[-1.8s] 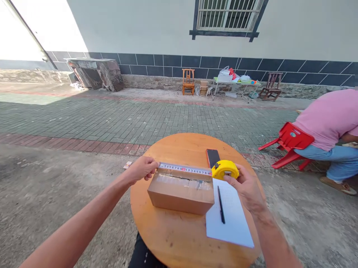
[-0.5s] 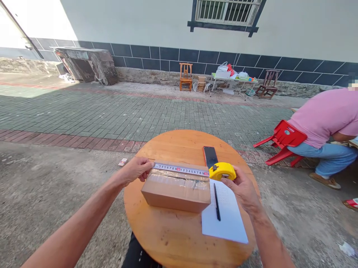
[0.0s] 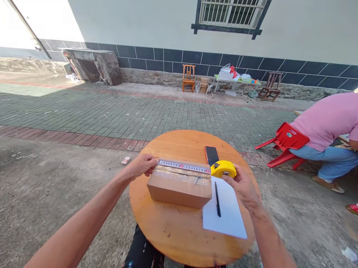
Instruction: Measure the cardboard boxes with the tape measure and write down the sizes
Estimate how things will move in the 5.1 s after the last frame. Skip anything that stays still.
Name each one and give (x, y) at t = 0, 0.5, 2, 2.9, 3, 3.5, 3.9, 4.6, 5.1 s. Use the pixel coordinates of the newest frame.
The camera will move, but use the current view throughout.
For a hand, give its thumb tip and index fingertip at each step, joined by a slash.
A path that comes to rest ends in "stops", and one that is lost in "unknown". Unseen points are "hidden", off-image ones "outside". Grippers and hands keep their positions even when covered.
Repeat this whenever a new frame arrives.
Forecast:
brown cardboard box: (180, 185) (180, 185) (180, 185) (180, 185) (180, 185) (179, 184) (176, 175) stops
yellow tape measure: (223, 170) (224, 201) (165, 226) outside outside (199, 234) (195, 199) (176, 219) (170, 205)
left hand: (162, 161)/(154, 167) (168, 151)/(163, 156) (189, 163)/(187, 166) (181, 154)/(179, 160) (171, 174)/(170, 179) (157, 207)/(157, 211) (162, 185)/(162, 192) (176, 150)/(172, 153) (180, 154)/(179, 153)
right hand: (222, 174)/(224, 167) (218, 202)/(230, 191) (166, 227)/(177, 219) (210, 243)/(227, 231) (233, 254)/(242, 235) (199, 233)/(200, 217) (198, 205)/(198, 186) (178, 220)/(189, 210) (166, 207)/(176, 195)

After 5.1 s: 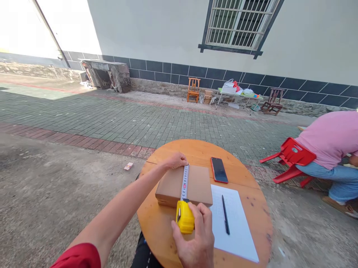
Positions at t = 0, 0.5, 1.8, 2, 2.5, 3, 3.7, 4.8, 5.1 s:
brown cardboard box: (184, 186) (184, 186) (184, 186) (184, 186) (184, 186) (184, 187) (169, 181) stops
yellow tape measure: (185, 217) (184, 217) (192, 243) (186, 231) (187, 180) (184, 176) stops
black pen: (225, 214) (225, 214) (225, 214) (225, 214) (225, 214) (226, 215) (227, 215) (267, 242) (254, 233)
left hand: (188, 164)/(187, 163) (190, 164)/(188, 162) (165, 254)/(170, 250) (167, 252)/(171, 245) (163, 242)/(168, 238) (160, 190)/(157, 182) (171, 243)/(171, 233) (238, 266)/(238, 247) (235, 259)/(238, 244)
right hand: (178, 219)/(189, 206) (176, 220)/(188, 206) (202, 253)/(194, 234) (196, 245)/(187, 229) (196, 190)/(182, 179) (214, 195)/(212, 187) (237, 218)/(225, 216) (253, 229)/(247, 227) (239, 221)/(236, 222)

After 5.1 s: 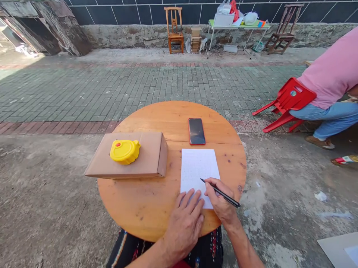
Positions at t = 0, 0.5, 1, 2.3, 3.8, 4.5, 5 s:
black pen: (221, 193) (212, 184) (209, 183) (210, 185) stops
left hand: (201, 215)/(206, 201) (194, 208)/(203, 198) stops

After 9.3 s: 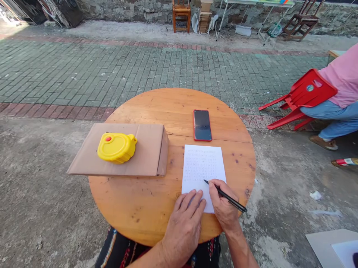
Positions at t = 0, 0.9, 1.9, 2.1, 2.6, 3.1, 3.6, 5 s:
black pen: (225, 195) (228, 197) (228, 196) (228, 196) (235, 193) (230, 196) (230, 196) (238, 190)
right hand: (212, 183)/(209, 185) (214, 184)/(210, 186) (215, 183)/(210, 185) (215, 184)/(211, 187) (219, 181)/(216, 185) (216, 183)/(213, 186) (216, 183)/(213, 185) (229, 179)/(226, 173)

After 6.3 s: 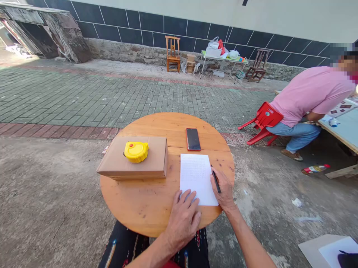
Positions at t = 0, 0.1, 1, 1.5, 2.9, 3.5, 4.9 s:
brown cardboard box: (134, 159) (134, 159) (134, 159) (134, 159) (136, 159) (148, 166) (124, 178)
yellow tape measure: (136, 151) (136, 151) (136, 151) (136, 151) (180, 149) (192, 175) (186, 208)
black pen: (216, 180) (217, 181) (211, 174) (199, 171) hidden (179, 184) (179, 184)
white sheet of paper: (198, 179) (198, 179) (194, 174) (193, 176) (189, 177) stops
left hand: (197, 211)/(201, 202) (198, 213)/(201, 207) (187, 204)/(193, 195) (187, 203)/(193, 196) (95, 164)/(101, 156) (117, 196)/(115, 180) (71, 200)/(68, 215)
right hand: (213, 175)/(210, 168) (214, 176)/(211, 169) (209, 175)/(206, 164) (208, 170)/(197, 164) (177, 148)/(178, 144) (200, 174)/(194, 167) (194, 199)/(187, 191)

